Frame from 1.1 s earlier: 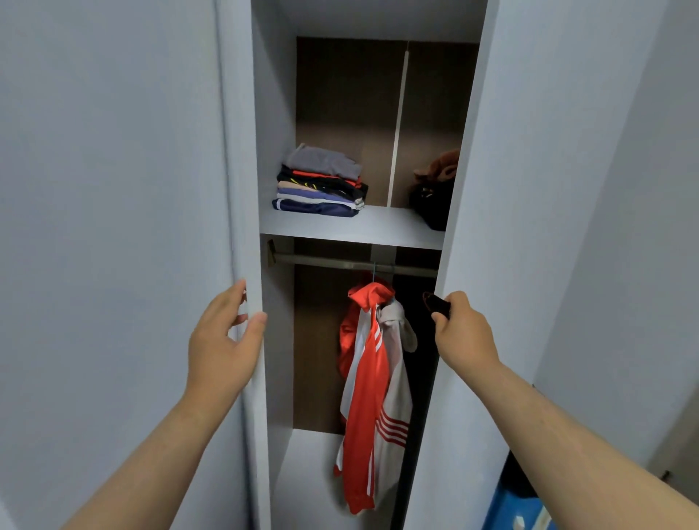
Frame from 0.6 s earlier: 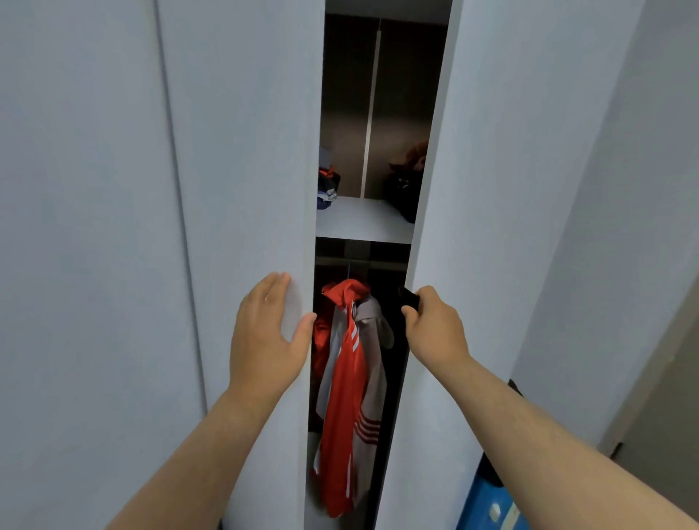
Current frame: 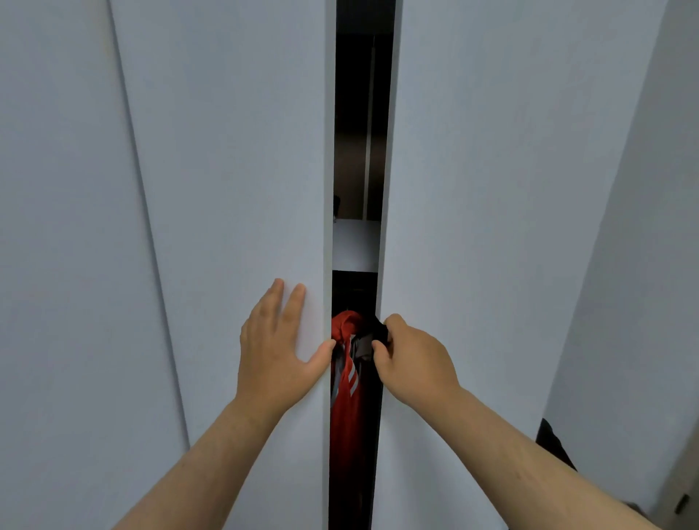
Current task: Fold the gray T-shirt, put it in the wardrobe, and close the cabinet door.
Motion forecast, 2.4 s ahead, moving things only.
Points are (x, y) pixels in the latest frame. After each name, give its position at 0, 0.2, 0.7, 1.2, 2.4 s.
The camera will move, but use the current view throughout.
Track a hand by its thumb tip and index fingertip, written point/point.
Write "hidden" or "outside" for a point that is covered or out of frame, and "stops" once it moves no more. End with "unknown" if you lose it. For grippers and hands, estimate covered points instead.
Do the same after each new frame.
white wardrobe door, plain: (242, 262) (248, 254) (251, 230) stops
white wardrobe door with black handle: (485, 262) (484, 252) (477, 236) (478, 241) (482, 240)
left hand: (330, 340)/(298, 284) (325, 338)/(301, 281) (319, 325)/(300, 275) (331, 316)/(314, 269) (322, 310)/(315, 273)
right hand: (376, 337)/(387, 341) (375, 341)/(398, 300) (388, 316)/(400, 269) (389, 309)/(401, 267) (397, 309)/(402, 271)

